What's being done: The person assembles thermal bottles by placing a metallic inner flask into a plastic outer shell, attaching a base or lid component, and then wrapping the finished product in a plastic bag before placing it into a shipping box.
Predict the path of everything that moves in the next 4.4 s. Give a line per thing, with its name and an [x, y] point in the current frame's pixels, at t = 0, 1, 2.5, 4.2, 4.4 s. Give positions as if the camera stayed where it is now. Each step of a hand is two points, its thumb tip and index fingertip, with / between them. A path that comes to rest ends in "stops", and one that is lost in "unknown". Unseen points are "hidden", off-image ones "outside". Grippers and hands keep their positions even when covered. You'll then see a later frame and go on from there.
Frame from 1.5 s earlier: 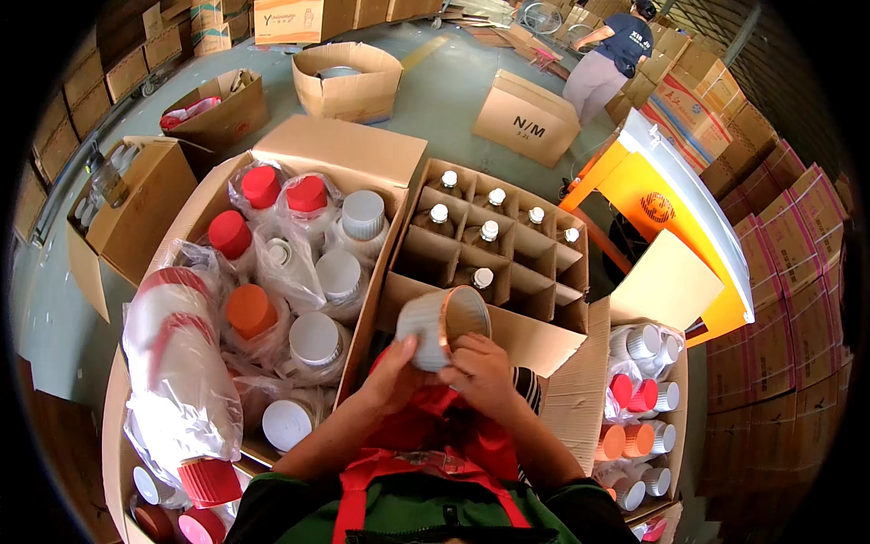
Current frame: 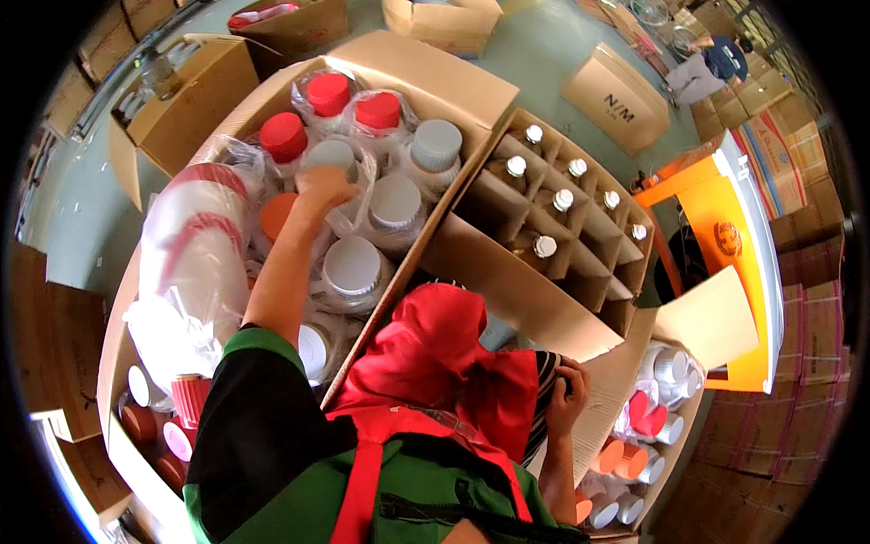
white thermos shell with red handle: [197, 279] [278, 234] [546, 413] [524, 395] [508, 374]
red thermos base with black center: [211, 184] [198, 212] [638, 395] [628, 388] [623, 346]
clear plastic bag: [194, 272] [307, 244] [624, 395] [618, 280] [572, 343]
left hand: [356, 190]/[343, 176] [232, 265]/[247, 266] [699, 396]/[686, 399] [644, 167]/[658, 143] [516, 341]/[544, 300]
right hand: [561, 380]/[559, 371] [554, 379]/[555, 370] [661, 335]/[646, 300] [731, 322]/[685, 289] [722, 454]/[711, 386]

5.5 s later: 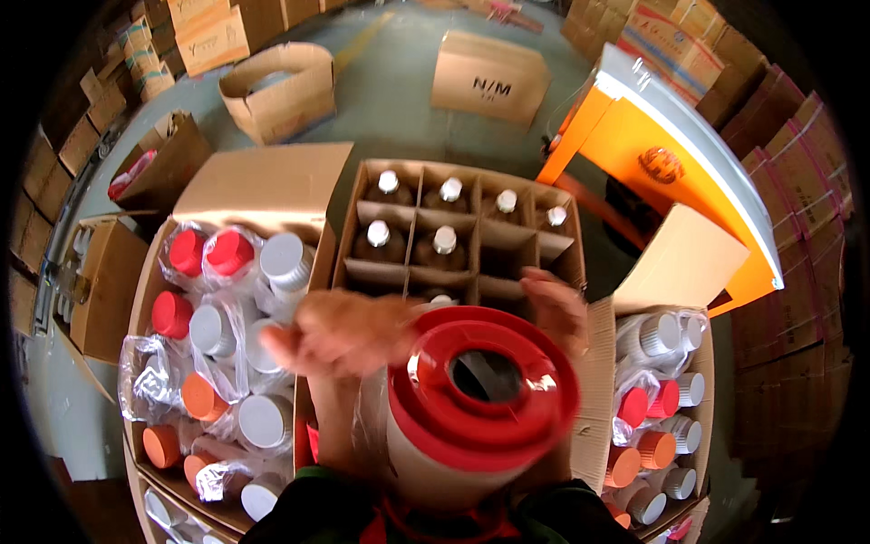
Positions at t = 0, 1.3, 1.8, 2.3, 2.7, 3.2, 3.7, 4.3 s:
white thermos shell with red handle: [449, 469] [449, 469] [449, 469] [449, 469] [449, 469] outside outside outside
red thermos base with black center: [483, 384] [456, 228] [364, 204] [307, 229] [148, 151] [267, 533] [433, 533] [646, 462]
shiny metallic inner flask: [443, 252] hidden hidden [408, 234] [308, 485] [457, 528] outside outside
left hand: [253, 311]/[347, 352] [407, 231]/[395, 200] [349, 233]/[356, 216] [339, 246]/[365, 236] [225, 125]/[289, 68] [317, 535]/[409, 469] outside/[260, 439] outside
right hand: [562, 340]/[538, 303] [509, 215]/[493, 201] [432, 250]/[446, 231] [462, 279]/[478, 228] [455, 519]/[503, 401] [488, 522]/[443, 466] [462, 463]/[406, 500] [664, 490]/[639, 354]

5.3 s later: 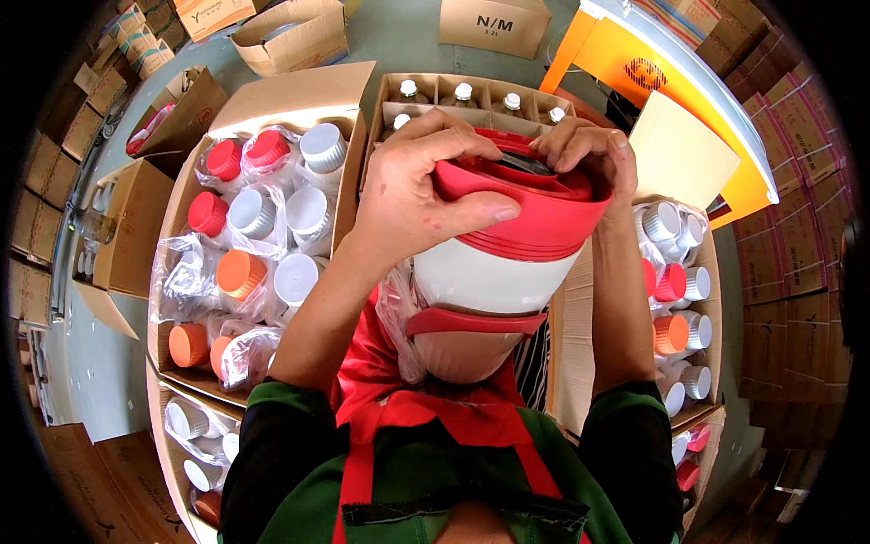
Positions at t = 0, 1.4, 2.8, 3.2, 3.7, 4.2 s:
white thermos shell with red handle: [483, 292] [486, 268] [496, 270] [462, 313] [461, 260] [471, 279]
red thermos base with black center: [521, 190] [522, 169] [526, 168] [543, 192] [504, 163] [490, 181]
left hand: [509, 213]/[494, 152] [506, 209]/[492, 151] [485, 126]/[482, 87] [565, 279]/[602, 158] [480, 193]/[471, 85] [460, 201]/[470, 184]
right hand: [617, 135]/[560, 170] [619, 141]/[559, 168] [664, 149]/[597, 130] [625, 115]/[569, 92] [664, 157]/[582, 113] [585, 139]/[518, 172]

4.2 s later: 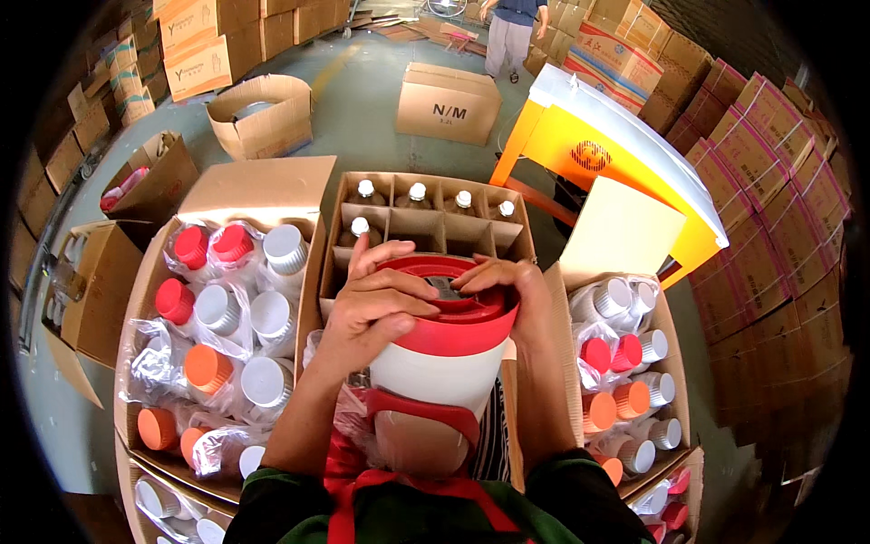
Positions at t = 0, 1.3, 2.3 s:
white thermos shell with red handle: [432, 392] [447, 408] [402, 419]
red thermos base with black center: [446, 302] [491, 327] [412, 343]
clear plastic bag: [347, 401] [429, 245] [416, 350]
left hand: [420, 325]/[428, 307] [393, 269]/[388, 258] [347, 436]/[347, 390]
right hand: [531, 255]/[472, 289] [521, 257]/[497, 231] [449, 455]/[461, 377]

